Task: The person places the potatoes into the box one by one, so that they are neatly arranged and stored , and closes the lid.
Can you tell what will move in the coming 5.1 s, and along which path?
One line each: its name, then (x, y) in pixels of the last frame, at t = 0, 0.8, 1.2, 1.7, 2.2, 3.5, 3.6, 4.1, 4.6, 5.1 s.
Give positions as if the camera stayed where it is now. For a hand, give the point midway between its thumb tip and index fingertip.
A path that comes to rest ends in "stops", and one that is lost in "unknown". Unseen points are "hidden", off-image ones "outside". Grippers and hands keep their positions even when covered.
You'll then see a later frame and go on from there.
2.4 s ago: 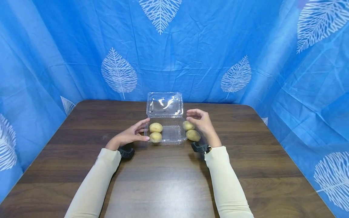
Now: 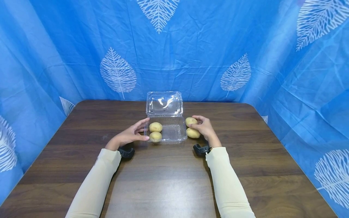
yellow potato: (191, 122) (191, 117) (189, 118) (184, 119) (181, 121) (172, 128) (172, 128) (169, 130) (168, 132) (168, 134)
right hand: (192, 121) (193, 116) (190, 117) (186, 119) (182, 122) (173, 128) (172, 128) (170, 130) (169, 132) (168, 133)

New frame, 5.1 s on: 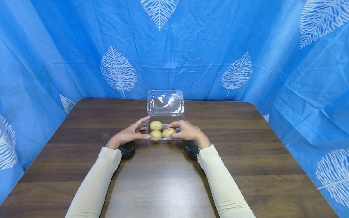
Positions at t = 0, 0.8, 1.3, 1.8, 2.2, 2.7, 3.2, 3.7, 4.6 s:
right hand: (169, 132) (169, 132) (170, 129) (174, 125) (178, 122) (184, 119) (189, 119) (192, 121) (195, 129)

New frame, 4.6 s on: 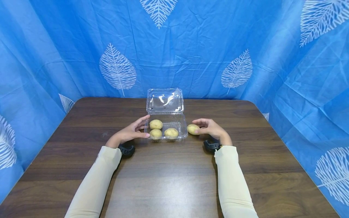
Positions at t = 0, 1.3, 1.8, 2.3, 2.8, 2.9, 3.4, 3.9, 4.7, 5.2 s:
yellow potato: (194, 129) (195, 126) (194, 121) (190, 119) (186, 119) (186, 119) (182, 118) (178, 118) (173, 120) (172, 122)
right hand: (195, 128) (197, 126) (196, 120) (192, 118) (188, 118) (188, 118) (184, 118) (181, 118) (176, 119) (174, 121)

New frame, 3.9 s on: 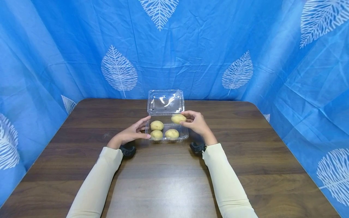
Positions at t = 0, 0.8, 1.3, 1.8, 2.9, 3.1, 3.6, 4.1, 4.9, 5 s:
yellow potato: (178, 119) (174, 121) (172, 123) (172, 124) (174, 125) stops
right hand: (182, 119) (176, 120) (175, 122) (174, 123) (175, 124) (175, 123) (177, 119) (182, 113) (185, 110) (185, 110)

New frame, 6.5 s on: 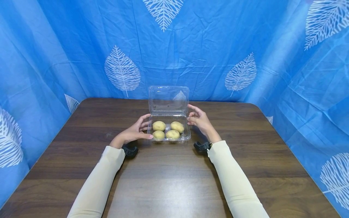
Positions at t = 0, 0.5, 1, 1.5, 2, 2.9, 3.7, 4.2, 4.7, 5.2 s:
clear plastic clamshell box: (169, 117) (169, 118) (170, 118) (170, 119) (169, 123) (168, 125) (169, 127) stops
left hand: (153, 125) (151, 123) (151, 120) (152, 121) (151, 122) (148, 114) (150, 122) (150, 125) stops
right hand: (189, 112) (190, 114) (190, 115) (190, 115) (192, 115) (191, 116) (191, 122) (190, 126) stops

